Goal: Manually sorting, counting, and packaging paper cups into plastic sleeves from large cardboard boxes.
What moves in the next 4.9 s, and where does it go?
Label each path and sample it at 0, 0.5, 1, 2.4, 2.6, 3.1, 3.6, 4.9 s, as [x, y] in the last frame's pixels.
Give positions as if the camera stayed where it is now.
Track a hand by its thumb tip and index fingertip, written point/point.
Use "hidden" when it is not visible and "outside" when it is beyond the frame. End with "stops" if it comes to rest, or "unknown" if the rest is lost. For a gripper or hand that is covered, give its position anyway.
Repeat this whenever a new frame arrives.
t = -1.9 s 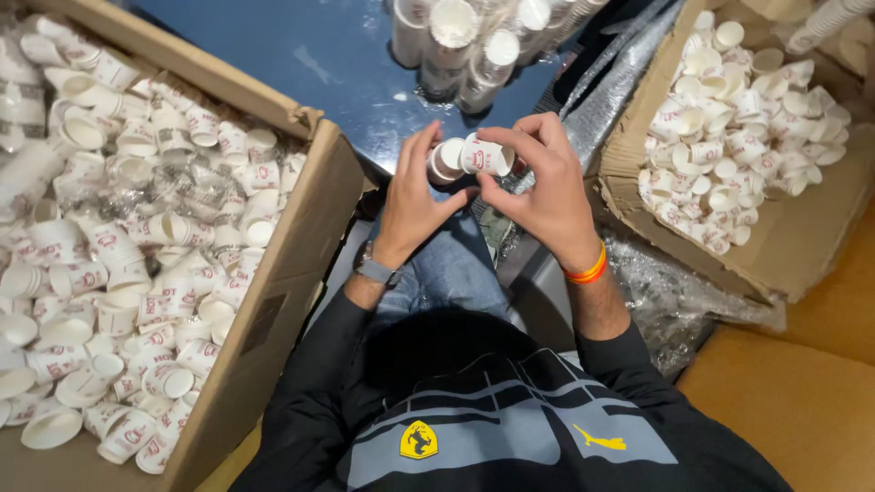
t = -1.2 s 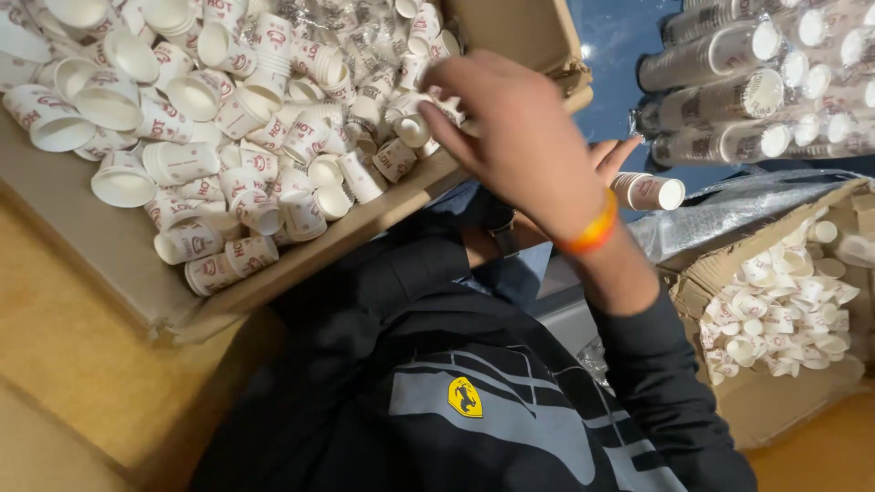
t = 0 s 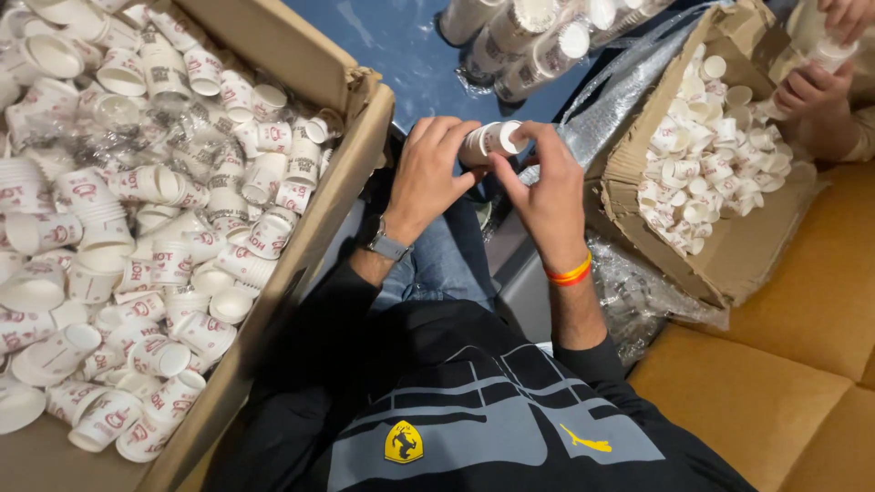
tall stack of paper cups: [481, 145] [475, 134] [478, 130] [491, 127] [488, 134] [482, 150] [486, 138] [494, 134]
white printed paper cup: [505, 138] [496, 123] [499, 120] [501, 123] hidden hidden hidden hidden
few nested paper cups: hidden hidden hidden [256, 94] [470, 63] [543, 135] [504, 129] [517, 130]
short stack of paper cups: hidden hidden hidden [350, 124] [488, 123] [552, 167] [546, 161] [523, 136]
left hand: [484, 172]/[473, 119] [464, 166]/[448, 123] [469, 166]/[451, 120] [460, 164]/[457, 120] [472, 169]/[458, 136] [479, 173]/[476, 128] [476, 169]/[469, 122] [499, 181]/[487, 139]
right hand: [496, 157]/[521, 129] [229, 251]/[197, 244] [211, 282]/[164, 277] [296, 99]/[281, 47] [511, 65]/[467, 68] [531, 152]/[576, 113] [551, 158]/[578, 146] [552, 321]/[578, 320]

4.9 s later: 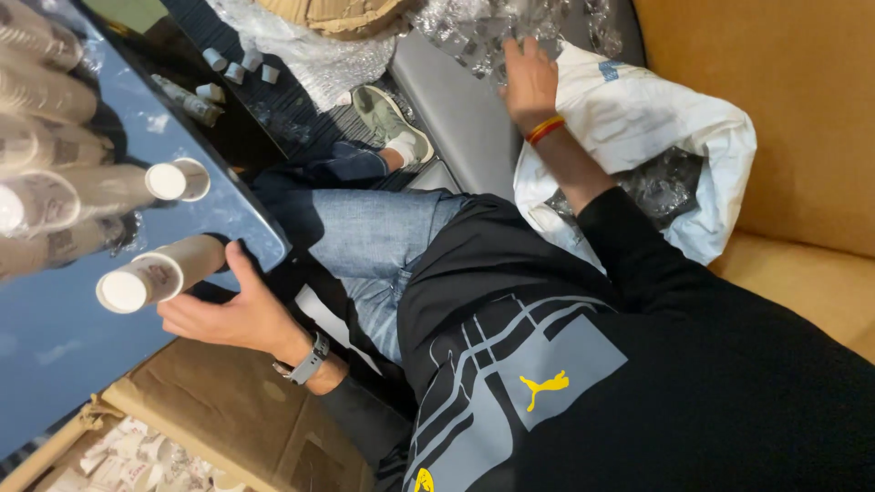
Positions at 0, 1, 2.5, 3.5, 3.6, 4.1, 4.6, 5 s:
tall stack of paper cups: [161, 273] [161, 273] [161, 273] [161, 273] [161, 273] [165, 286] [268, 337] [328, 362]
clear plastic sleeve: [503, 48] [296, 313] [238, 391] [103, 303] [94, 304] [169, 281] [279, 339] [338, 361]
left hand: [230, 239]/[162, 271] [289, 318]/[278, 314] [218, 378]/[214, 378] [71, 345]/[74, 317] [81, 333]/[83, 309] [152, 307]/[150, 296] [207, 331]/[210, 320] [238, 351]/[249, 342]
right hand: [492, 89]/[508, 44] [299, 303]/[290, 295] [269, 383]/[207, 403] [96, 285]/[62, 263] [110, 290]/[70, 271] [183, 260]/[182, 255] [244, 284]/[236, 278] [252, 315]/[249, 318]

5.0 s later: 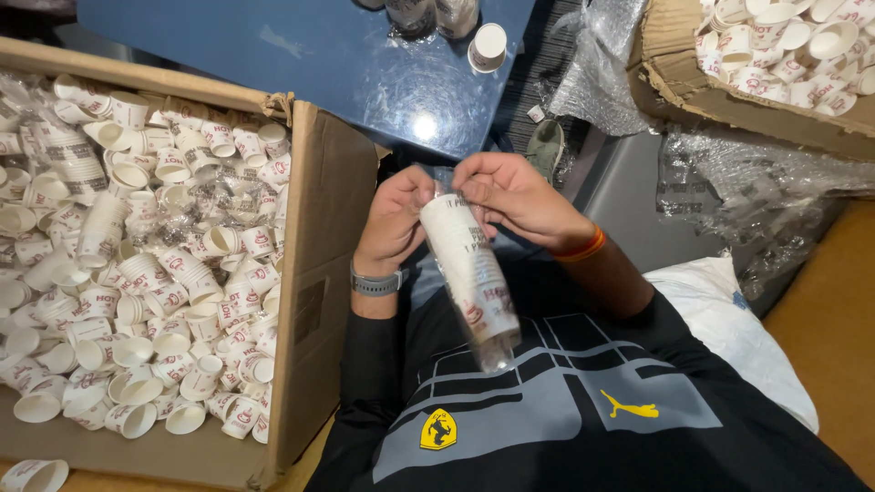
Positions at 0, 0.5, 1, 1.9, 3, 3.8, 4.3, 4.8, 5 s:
tall stack of paper cups: [468, 267] [435, 248] [433, 264] [448, 211] [444, 203] [447, 209] [439, 239] [435, 180] [356, 91]
clear plastic sleeve: [469, 273] [434, 252] [428, 266] [449, 209] [445, 203] [446, 210] [439, 239] [435, 180] [356, 91]
left hand: [419, 191]/[425, 194] [407, 204]/[472, 201] [450, 283]/[467, 254] [470, 229]/[440, 168] [465, 208]/[435, 163] [473, 225]/[450, 169] [423, 183]/[444, 156] [470, 180]/[442, 143] [401, 99]/[371, 89]
right hand: [469, 182]/[458, 181] [464, 216]/[455, 211] [467, 262]/[462, 252] [475, 198]/[483, 194] [466, 190]/[493, 169] [482, 221]/[460, 194] [464, 231]/[448, 178] [462, 199]/[465, 136] [463, 200]/[471, 133]

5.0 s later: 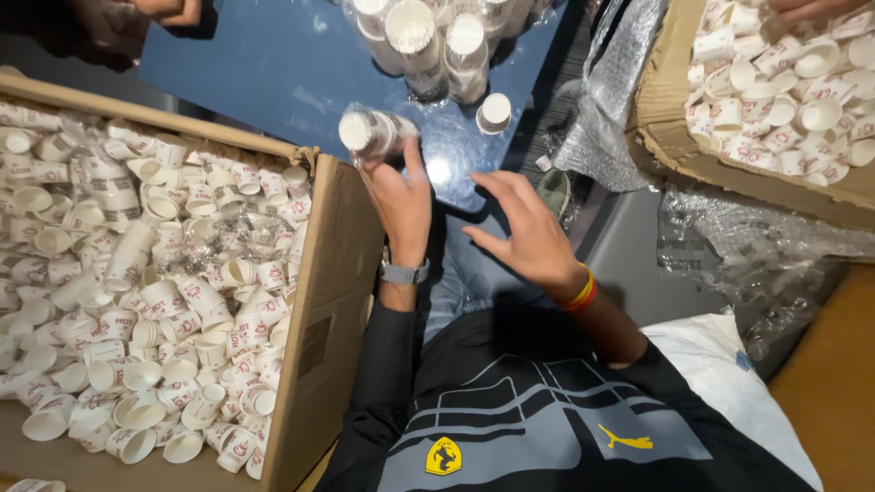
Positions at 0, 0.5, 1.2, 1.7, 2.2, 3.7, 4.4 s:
tall stack of paper cups: [376, 134] [309, 15] [363, 20] hidden hidden hidden hidden
clear plastic sleeve: [376, 134] [309, 15] [363, 20] hidden hidden hidden hidden
short stack of paper cups: [494, 112] [494, 112] [494, 112] [494, 112] [481, 168] [422, 171] [422, 171]
few nested paper cups: hidden hidden hidden hidden hidden [371, 245] [467, 170]
handful of paper cups: hidden hidden hidden hidden hidden [248, 400] [318, 352]
left hand: [415, 142]/[389, 134] [348, 58]/[321, 48] [494, 186]/[469, 144] [489, 227]/[466, 176] [295, 324]/[261, 305] [271, 411]/[227, 383] [349, 392]/[300, 343]
right hand: [466, 232]/[475, 173] [593, 229]/[601, 203] [684, 394]/[691, 385] [552, 245]/[556, 226] [467, 200]/[462, 196] [385, 234]/[362, 223] [473, 177]/[472, 147]

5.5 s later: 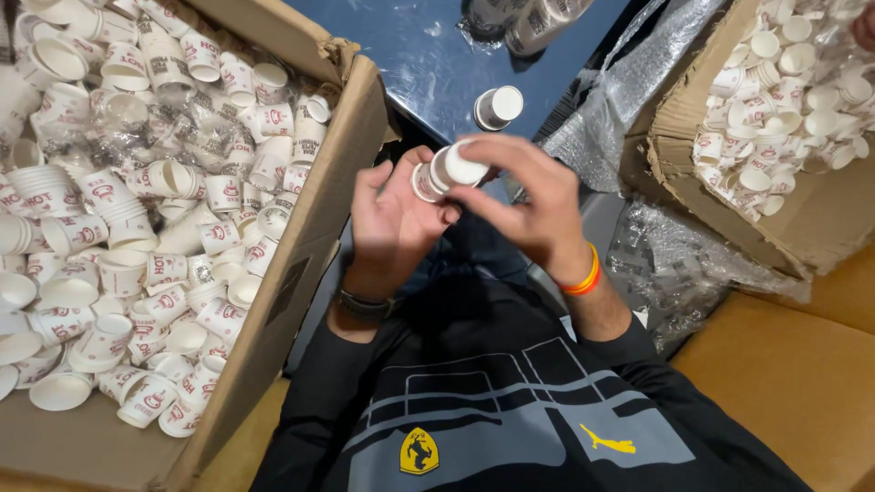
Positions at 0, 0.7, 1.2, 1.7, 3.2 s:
short stack of paper cups: [499, 107] [499, 107] [498, 109] [478, 111] [478, 111]
handful of paper cups: [429, 182] [444, 165] [443, 166] [441, 165] hidden
left hand: [390, 162]/[427, 154] [433, 173]/[440, 141] [429, 168]/[444, 142] [431, 170]/[441, 140] outside
right hand: [453, 200]/[455, 158] [483, 182]/[513, 129] [496, 126]/[517, 103] [493, 169]/[508, 149] [482, 146]/[524, 108]

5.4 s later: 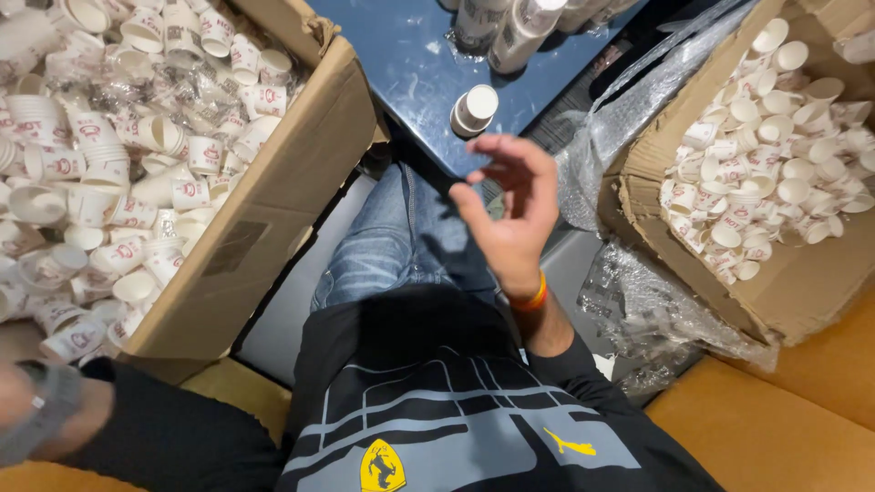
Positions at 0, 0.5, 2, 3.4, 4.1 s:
white printed paper cup: hidden hidden hidden [433, 197] [486, 117]
left hand: [172, 237]/[143, 220] [440, 192]/[432, 173] [39, 243]/outside [429, 217]/[449, 196] [257, 203]/[237, 182]
right hand: [453, 188]/[504, 140] [531, 157]/[555, 142] [485, 142]/[510, 116] [435, 232]/[454, 205] [480, 145]/[515, 94]

